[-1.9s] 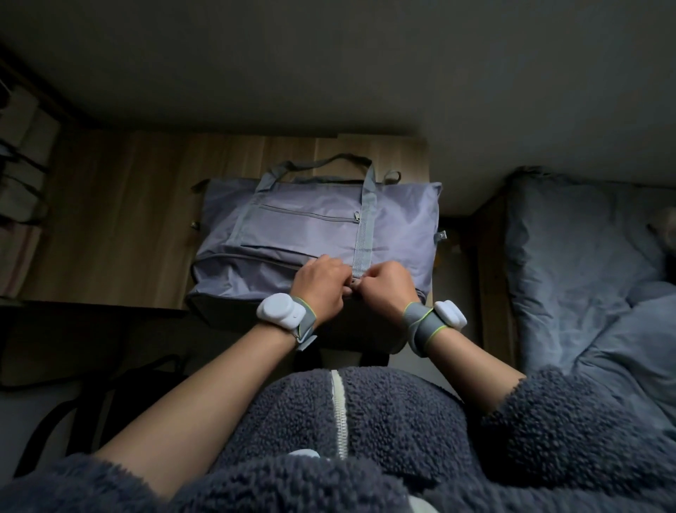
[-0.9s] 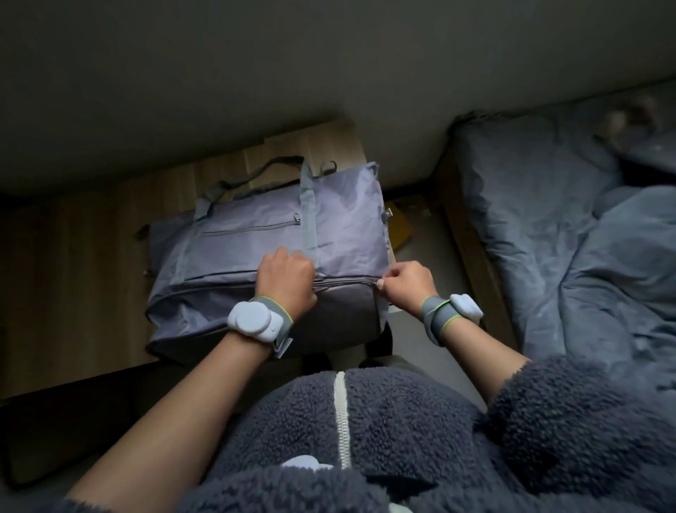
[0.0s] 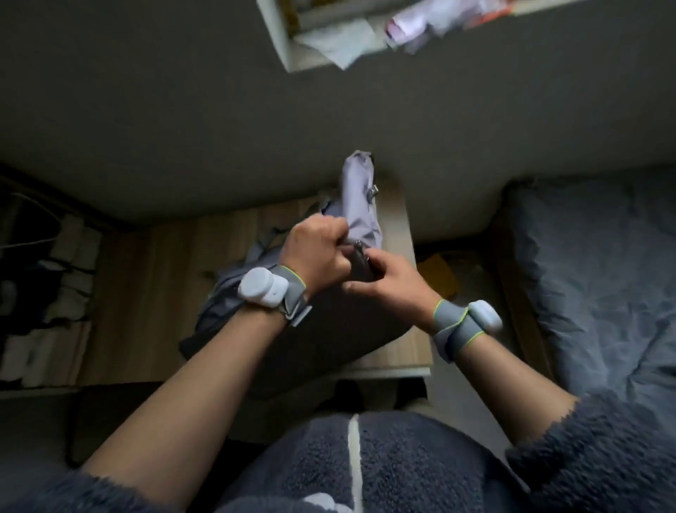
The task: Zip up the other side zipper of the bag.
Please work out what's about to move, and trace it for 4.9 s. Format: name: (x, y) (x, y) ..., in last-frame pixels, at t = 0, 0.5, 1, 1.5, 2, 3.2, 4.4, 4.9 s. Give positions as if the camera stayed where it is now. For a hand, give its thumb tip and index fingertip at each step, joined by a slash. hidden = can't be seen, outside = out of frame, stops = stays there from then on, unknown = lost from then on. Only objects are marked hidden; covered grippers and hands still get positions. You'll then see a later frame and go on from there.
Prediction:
lavender-gray duffel bag: (308, 288) (250, 192) (272, 212) (264, 212) (256, 212) (278, 207) (267, 202) (258, 205)
left hand: (342, 250)/(336, 243) (183, 200)/(175, 199) (204, 234)/(199, 231) (217, 226)/(211, 230) (211, 232)/(197, 236) (316, 209)/(297, 199) (314, 227)/(315, 215) (301, 225)/(300, 218)
right hand: (346, 283)/(353, 270) (224, 203)/(222, 190) (342, 222)/(341, 212) (213, 210)/(248, 216) (257, 196)/(268, 196) (321, 188)/(350, 204) (334, 253)/(337, 233) (309, 281)/(319, 261)

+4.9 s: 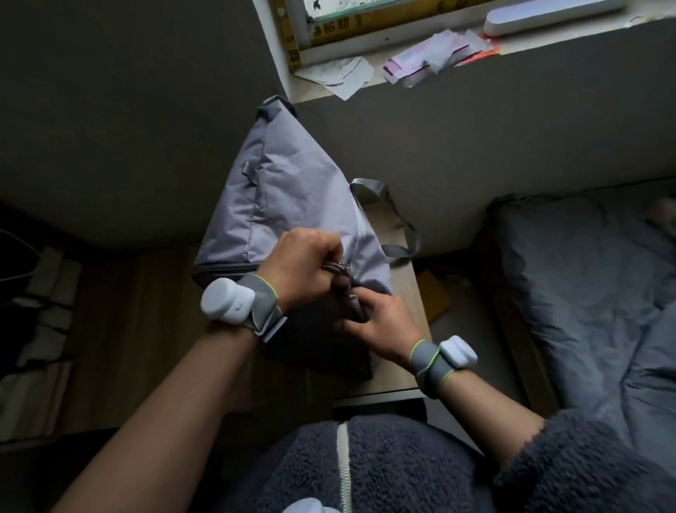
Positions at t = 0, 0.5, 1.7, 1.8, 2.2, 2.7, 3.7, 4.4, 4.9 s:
lavender-gray duffel bag: (293, 249) (320, 213) (341, 290) (343, 290) (344, 287) (343, 289) (345, 296) (294, 324) (292, 327)
left hand: (337, 268)/(337, 261) (328, 173)/(299, 168) (303, 347)/(305, 336) (301, 346)/(305, 336) (305, 344)/(305, 339) (314, 335)/(305, 340) (331, 328)/(325, 313) (288, 346)/(291, 338) (275, 353)/(282, 348)
right hand: (338, 323)/(345, 303) (415, 259)/(404, 242) (304, 337)/(307, 319) (306, 333)/(312, 326) (301, 330)/(329, 332) (314, 330)/(328, 331) (363, 308)/(370, 308) (295, 348)/(304, 345) (341, 332)/(352, 330)

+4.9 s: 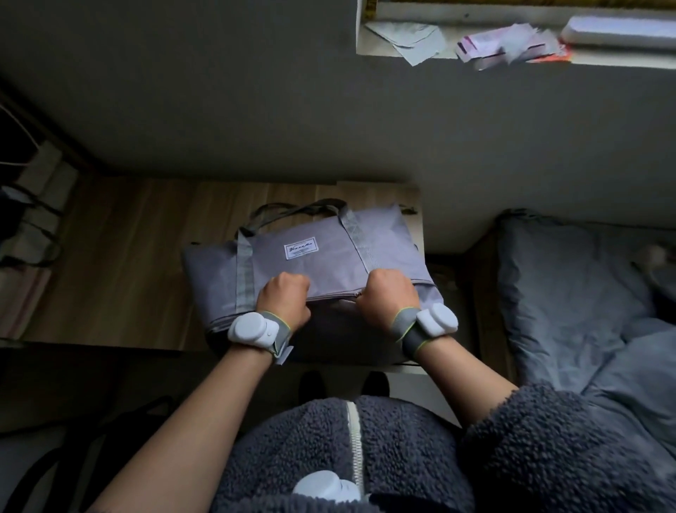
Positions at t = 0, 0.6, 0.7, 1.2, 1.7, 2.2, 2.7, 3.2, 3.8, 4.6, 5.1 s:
lavender-gray duffel bag: (315, 280) (314, 278) (309, 275) (312, 273) (309, 276) (303, 279) (300, 279) (299, 278) (303, 275) (322, 272) (430, 172)
left hand: (293, 302)/(300, 299) (350, 305)/(341, 288) (350, 304)/(352, 291) (346, 288)/(347, 283) (331, 295)/(335, 290) (338, 297)/(337, 293) (330, 299)/(331, 298) (335, 303)/(329, 296) (321, 302)/(319, 297) (388, 281)/(384, 277) (422, 75)/(413, 69)
right hand: (361, 295)/(372, 295) (369, 300)/(387, 304) (366, 317)/(375, 308) (391, 317)/(413, 315) (393, 324)/(406, 320) (339, 294)/(340, 286) (338, 297)/(355, 300) (370, 294)/(376, 301) (409, 298)/(411, 307) (394, 304)/(405, 315) (438, 91)/(463, 70)

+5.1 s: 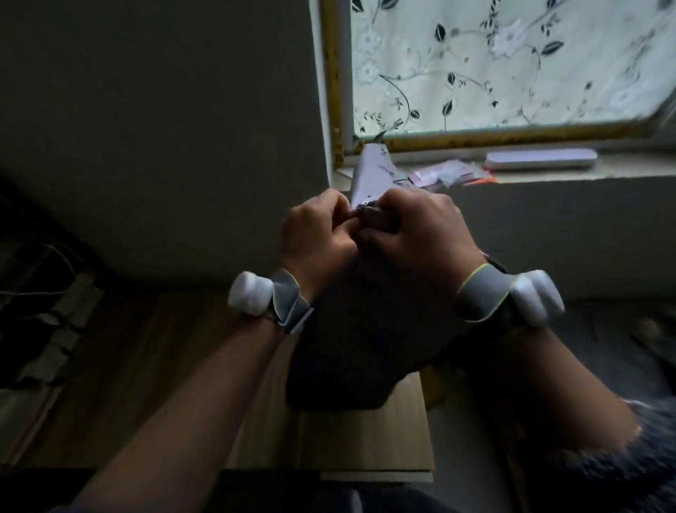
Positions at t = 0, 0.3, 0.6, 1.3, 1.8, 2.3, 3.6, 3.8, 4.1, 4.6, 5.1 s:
lavender-gray duffel bag: (370, 286) (377, 298) (374, 301) (380, 304) (379, 301) (377, 300) (357, 300) (351, 300) (348, 300) (351, 296) (344, 297)
left hand: (352, 222)/(345, 219) (333, 314)/(327, 313) (313, 323)/(312, 320) (332, 324)/(334, 317) (336, 311)/(336, 310) (326, 320)/(323, 318) (357, 290)/(353, 277) (372, 292)/(369, 277) (360, 291)/(361, 277) (354, 286)/(362, 273) (340, 279)/(350, 269)
right hand: (363, 232)/(380, 215) (352, 313)/(362, 312) (422, 323)/(419, 316) (377, 329)/(378, 326) (339, 306)/(339, 298) (379, 282)/(389, 288) (422, 285)/(432, 291) (403, 290)/(420, 286) (388, 301)/(411, 286) (372, 315)/(390, 303) (385, 311)/(394, 310)

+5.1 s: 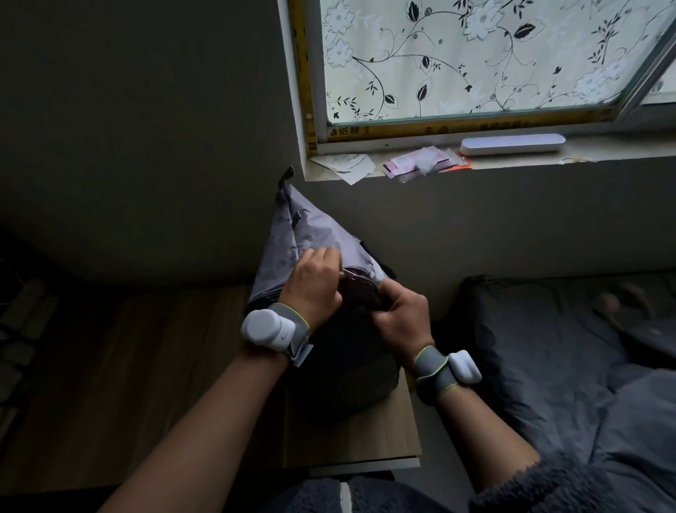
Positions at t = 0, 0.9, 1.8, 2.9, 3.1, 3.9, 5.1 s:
lavender-gray duffel bag: (327, 296) (344, 362) (356, 374) (354, 376) stops
left hand: (324, 278)/(333, 267) (266, 375)/(263, 374) (278, 360)/(273, 360) (264, 416)/(263, 398) (264, 422)/(257, 406) (266, 412)/(271, 411) (260, 399)/(264, 393)
right hand: (370, 309)/(380, 308) (294, 405)/(295, 388) (373, 396)/(379, 386) (276, 401)/(276, 392) (280, 404)/(273, 401) (276, 408)/(281, 399) (273, 395)/(272, 386)

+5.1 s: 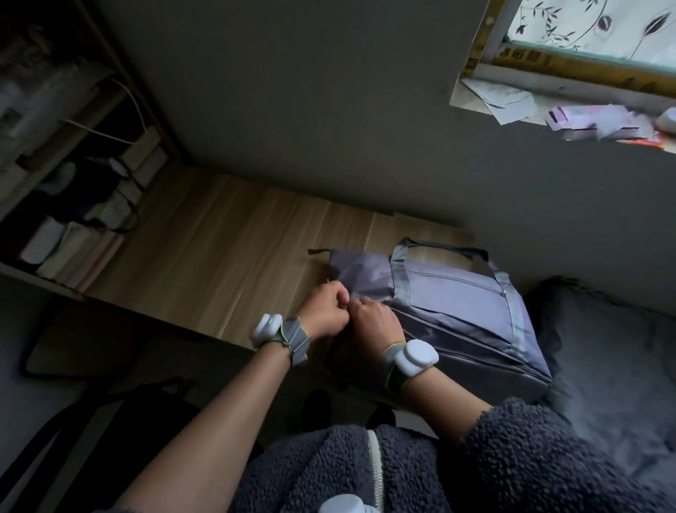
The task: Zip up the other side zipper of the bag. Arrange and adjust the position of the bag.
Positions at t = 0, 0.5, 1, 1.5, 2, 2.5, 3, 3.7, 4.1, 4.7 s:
left hand: (340, 310)/(347, 306) (350, 323)/(348, 329) (348, 331)/(343, 330) (372, 324)/(367, 320) (408, 336)/(411, 326) (424, 327)/(420, 323) (399, 324)/(401, 315) (433, 350)/(434, 337) (450, 343)/(437, 339) (454, 307)/(428, 272)
right hand: (353, 311)/(352, 303) (346, 313)/(357, 309) (387, 296)/(397, 305) (407, 310)/(418, 319) (425, 330)/(435, 336) (429, 330)/(429, 337) (458, 334)/(466, 338) (522, 367)/(527, 374) (524, 367)/(528, 370) (484, 273)/(505, 284)

